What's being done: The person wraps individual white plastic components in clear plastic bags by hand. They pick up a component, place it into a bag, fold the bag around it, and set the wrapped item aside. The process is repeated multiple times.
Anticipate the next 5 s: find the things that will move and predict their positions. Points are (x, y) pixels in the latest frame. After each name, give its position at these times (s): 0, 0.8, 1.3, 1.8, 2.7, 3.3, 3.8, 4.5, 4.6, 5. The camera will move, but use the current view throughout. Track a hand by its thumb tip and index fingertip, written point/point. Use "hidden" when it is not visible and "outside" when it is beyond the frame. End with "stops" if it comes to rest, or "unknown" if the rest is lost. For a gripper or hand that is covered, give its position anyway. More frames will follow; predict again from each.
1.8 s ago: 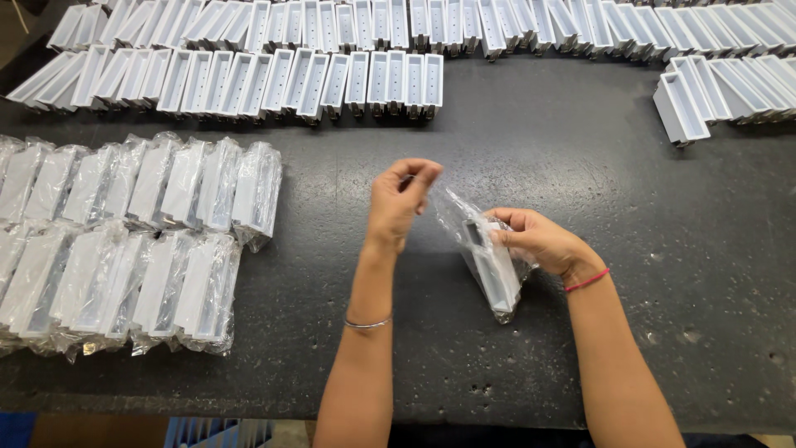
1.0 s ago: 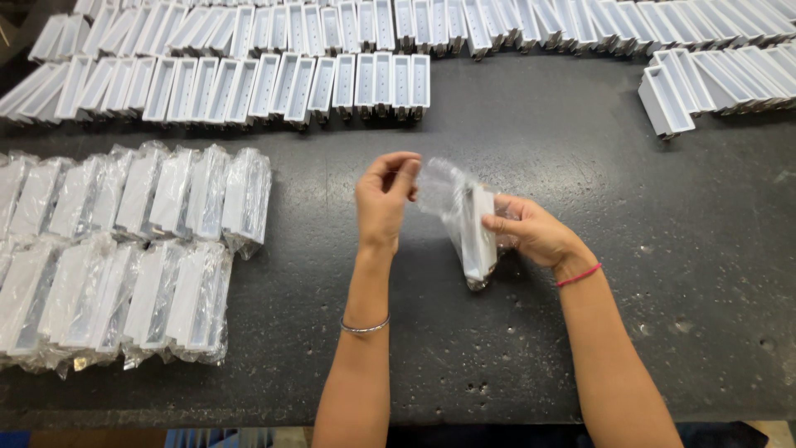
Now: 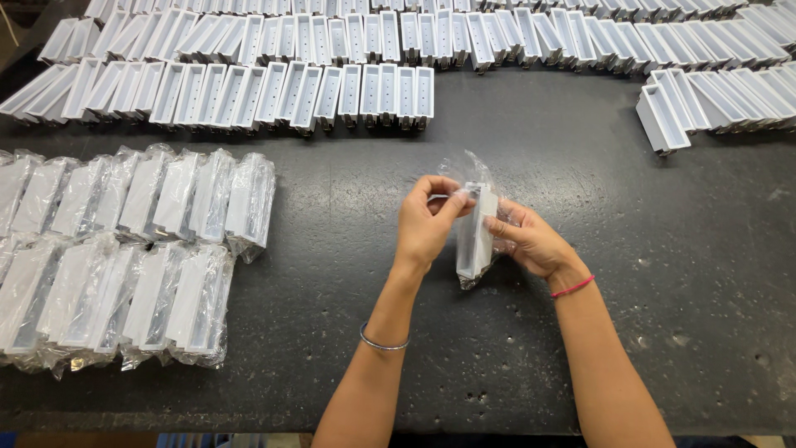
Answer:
white plastic component: (475, 234) (475, 234) (462, 217) (465, 230) (464, 233) (472, 234) stops
clear plastic bag: (471, 217) (477, 216) (469, 207) (478, 221) (471, 225) (480, 231) (473, 237) stops
left hand: (463, 193)/(458, 186) (484, 203)/(461, 177) (473, 209)/(462, 194) (472, 223)/(461, 193) (477, 227)/(466, 197) (473, 232)/(488, 212) (467, 234)/(478, 218) (472, 238)/(481, 219) (473, 238)/(482, 220) (470, 236)/(480, 213)
right hand: (488, 218)/(472, 200) (491, 223)/(474, 206) (507, 200)/(507, 185) (517, 192)/(511, 192) (491, 217)/(482, 197) (493, 214)/(483, 204) (483, 222)/(472, 217) (487, 233)/(474, 221) (486, 231)/(474, 220) (483, 225)/(472, 216)

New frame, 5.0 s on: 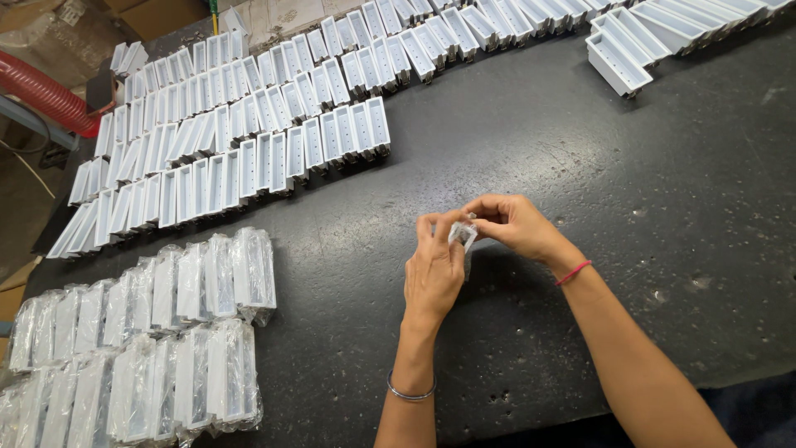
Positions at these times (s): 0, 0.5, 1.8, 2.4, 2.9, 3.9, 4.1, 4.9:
white plastic component: (460, 239) (460, 239) (454, 229) (383, 239) (284, 278) hidden hidden hidden
clear plastic bag: (463, 238) (462, 237) (456, 231) (384, 238) (286, 276) hidden hidden hidden
left hand: (457, 239)/(459, 215) (455, 237)/(456, 220) (450, 218)/(441, 205) (396, 239)/(370, 222) (301, 291)/(267, 283) (201, 352)/(153, 339) (195, 340)/(155, 341) (473, 238)/(448, 208)
right hand: (471, 224)/(459, 217) (478, 219)/(459, 216) (467, 213)/(456, 206) (475, 200)/(468, 190) (484, 187)/(480, 182) (479, 211)/(472, 201) (471, 217)/(465, 209) (541, 128)/(549, 106)

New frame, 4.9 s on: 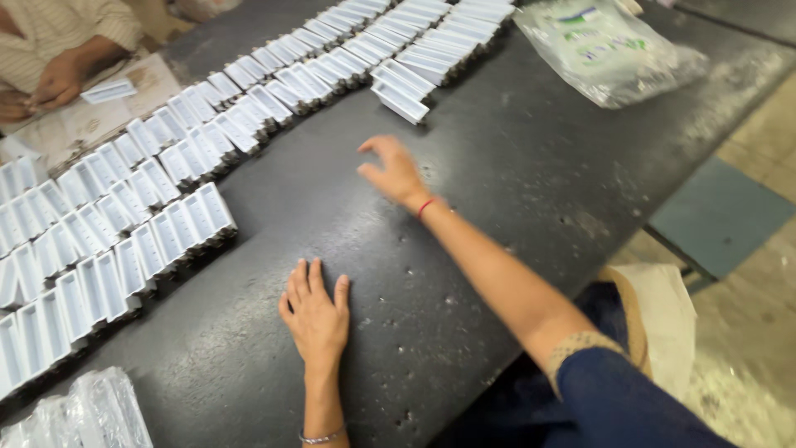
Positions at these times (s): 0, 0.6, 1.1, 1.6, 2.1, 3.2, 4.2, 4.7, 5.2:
group of three white plastic components: (403, 91) (395, 88) (405, 92) (381, 145) (335, 233) (338, 231) (343, 227) stops
left hand: (344, 280)/(313, 262) (348, 270)/(317, 252) (348, 268)/(318, 251) (350, 268)/(315, 249) (358, 270)/(341, 261) (353, 272)/(338, 269) unknown
right hand: (362, 169)/(362, 150) (400, 126)/(397, 89) (413, 132)/(413, 114) (386, 182)/(387, 172) (371, 262)/(356, 246) (387, 239)/(370, 219) (591, 329)/(601, 310) (616, 338)/(614, 333) (729, 284)/(725, 278)

